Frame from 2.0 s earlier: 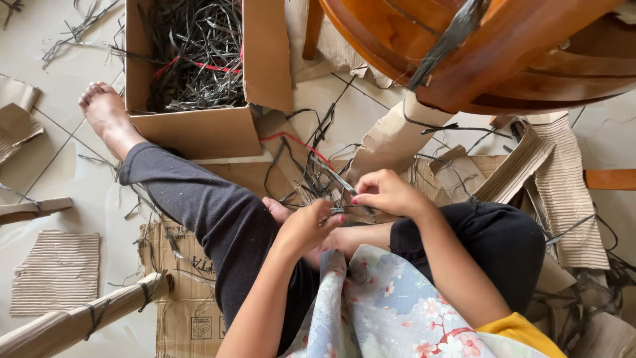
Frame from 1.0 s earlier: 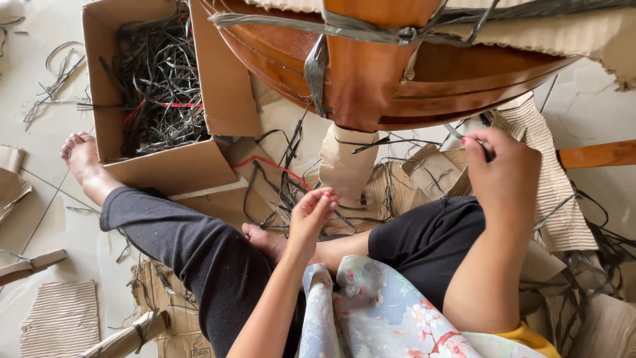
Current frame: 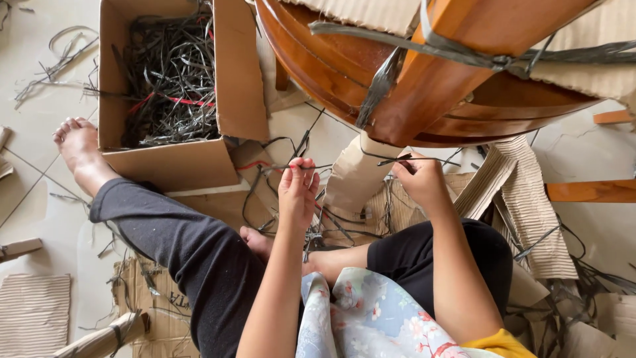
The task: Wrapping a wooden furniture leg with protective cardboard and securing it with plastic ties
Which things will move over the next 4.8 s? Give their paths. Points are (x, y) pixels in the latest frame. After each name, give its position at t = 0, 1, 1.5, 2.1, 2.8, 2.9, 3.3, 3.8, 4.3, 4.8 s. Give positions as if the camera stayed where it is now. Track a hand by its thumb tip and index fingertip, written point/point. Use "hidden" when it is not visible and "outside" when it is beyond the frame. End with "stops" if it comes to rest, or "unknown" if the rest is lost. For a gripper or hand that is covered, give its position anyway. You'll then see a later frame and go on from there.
dark gray plastic tie strip: (328, 166) (353, 196) (360, 182) (362, 186) (368, 194) (358, 197) (364, 191) (357, 185) (353, 189) (363, 181)
left hand: (293, 165)/(301, 161) (347, 195)/(358, 202) (365, 178)/(374, 185) (360, 189)/(367, 184) (366, 194)/(377, 186) (366, 196)/(377, 188) (356, 190)/(360, 185) (351, 177)/(347, 176) (357, 195)/(359, 188) (321, 182)/(327, 183)
right hand: (395, 166)/(393, 168) (373, 199)/(367, 191) (371, 187)/(366, 186) (378, 211)/(369, 210) (366, 202)/(375, 189) (363, 200)/(375, 184) (373, 192)/(371, 188) (377, 193)/(361, 191) (364, 197)/(361, 195) (384, 174)/(387, 177)

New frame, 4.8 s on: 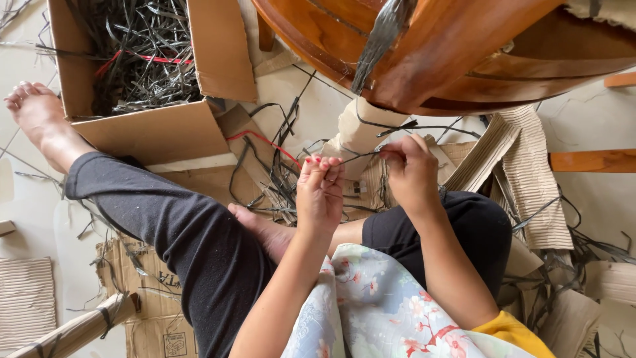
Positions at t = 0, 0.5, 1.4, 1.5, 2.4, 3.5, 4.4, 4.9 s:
dark gray plastic tie strip: (360, 156) (358, 155) (372, 158) (372, 160) (374, 156) (361, 153) stops
left hand: (314, 158)/(320, 159) (339, 157)/(347, 175) (369, 159)/(365, 152) (368, 157)/(364, 151) (368, 163)/(363, 155) (364, 162)/(362, 154) stops
right hand: (383, 148)/(386, 152) (378, 136)/(385, 142) (387, 156)/(393, 158) (382, 164)/(388, 166) (373, 158)/(374, 154) (362, 162)/(376, 145) (354, 168)/(364, 159) (364, 161)/(364, 160)

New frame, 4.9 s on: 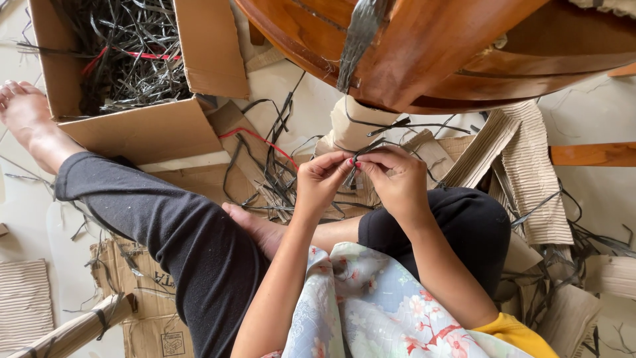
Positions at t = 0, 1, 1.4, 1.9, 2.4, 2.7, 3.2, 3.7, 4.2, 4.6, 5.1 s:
dark gray plastic tie strip: (358, 153) (360, 152) (358, 151) (356, 150) (347, 150) (348, 151) (362, 131) stops
dark gray plastic tie strip: hidden hidden hidden hidden hidden hidden hidden hidden (310, 197) (306, 183) (371, 174)
left hand: (357, 160)/(356, 152) (349, 159)/(352, 156) (344, 158)/(346, 157) (343, 155)/(346, 153) (330, 163)/(318, 139) (330, 157)/(332, 133) (345, 144)/(345, 122) (322, 237)/(321, 211) (310, 229)/(304, 221) (318, 191)/(317, 190) (305, 197)/(290, 192)
right hand: (359, 160)/(359, 158) (366, 156)/(368, 153) (376, 144)/(376, 143) (372, 135)/(373, 139) (314, 171)/(341, 151) (313, 165)/(342, 148) (327, 147)/(357, 136) (335, 193)/(347, 195) (321, 186)/(321, 187) (324, 184)/(324, 189) (446, 161)/(444, 166)

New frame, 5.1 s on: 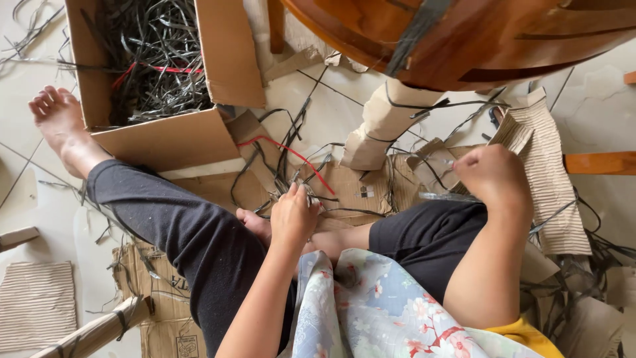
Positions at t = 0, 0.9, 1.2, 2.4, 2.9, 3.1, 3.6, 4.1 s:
dark gray plastic tie strip: (383, 181) (343, 141) (332, 142) (357, 174) (362, 172) stops
left hand: (317, 204)/(303, 199) (325, 129)/(336, 122) (298, 135)/(305, 128) (351, 188)/(348, 193) (357, 177)/(364, 177) (362, 178)/(368, 175) (365, 176)/(369, 179) (359, 173)/(363, 173)
right hand: (458, 169)/(455, 173) (399, 143)/(400, 156) (395, 148)/(397, 158) (369, 168)/(378, 172) (376, 177)/(374, 182) (377, 189)/(374, 189) (374, 185)/(377, 171) (383, 176)/(381, 174)

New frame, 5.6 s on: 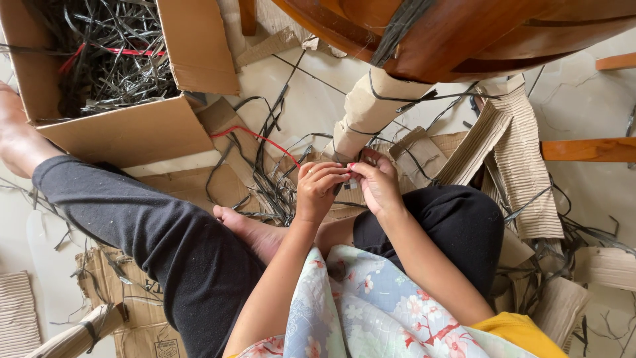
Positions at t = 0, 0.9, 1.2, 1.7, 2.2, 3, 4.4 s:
dark gray plastic tie strip: (347, 163) (349, 160) (344, 161) (347, 156) (351, 158) (354, 157) (361, 155)
left hand: (344, 172)/(350, 180) (324, 159)/(335, 169) (317, 154)/(326, 164) (317, 151)/(320, 158) (349, 159)/(350, 161) (361, 157)/(354, 159) (359, 159)/(352, 160)
right hand: (347, 164)/(359, 150) (370, 150)/(372, 151) (352, 172)/(351, 173) (377, 162)/(362, 160) (361, 160)/(360, 156) (364, 166)/(363, 163) (367, 167)/(364, 176)

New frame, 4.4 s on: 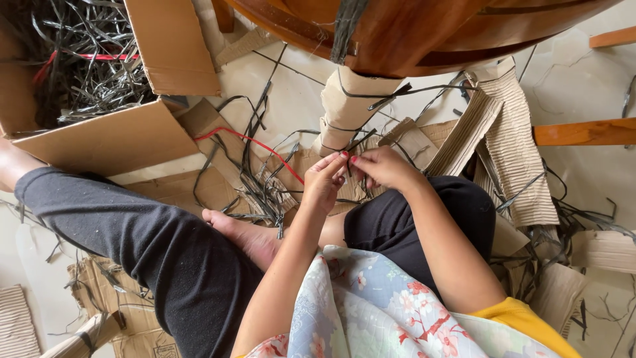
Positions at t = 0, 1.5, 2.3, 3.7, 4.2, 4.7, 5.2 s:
dark gray plastic tie strip: (350, 149) (336, 150) (334, 155) (342, 151) (339, 152) (343, 150) (341, 147)
left hand: (348, 154)/(342, 155) (344, 160)/(339, 154) (341, 161)/(335, 155) (341, 159)/(337, 152) (339, 162)/(338, 154) (336, 160)/(338, 155) (334, 157)/(334, 153)
right hand: (357, 161)/(355, 170) (340, 154)/(349, 147) (347, 158)/(339, 154) (342, 152)/(341, 154) (342, 158)/(342, 156) (354, 149)/(354, 146) (360, 136)/(358, 131)

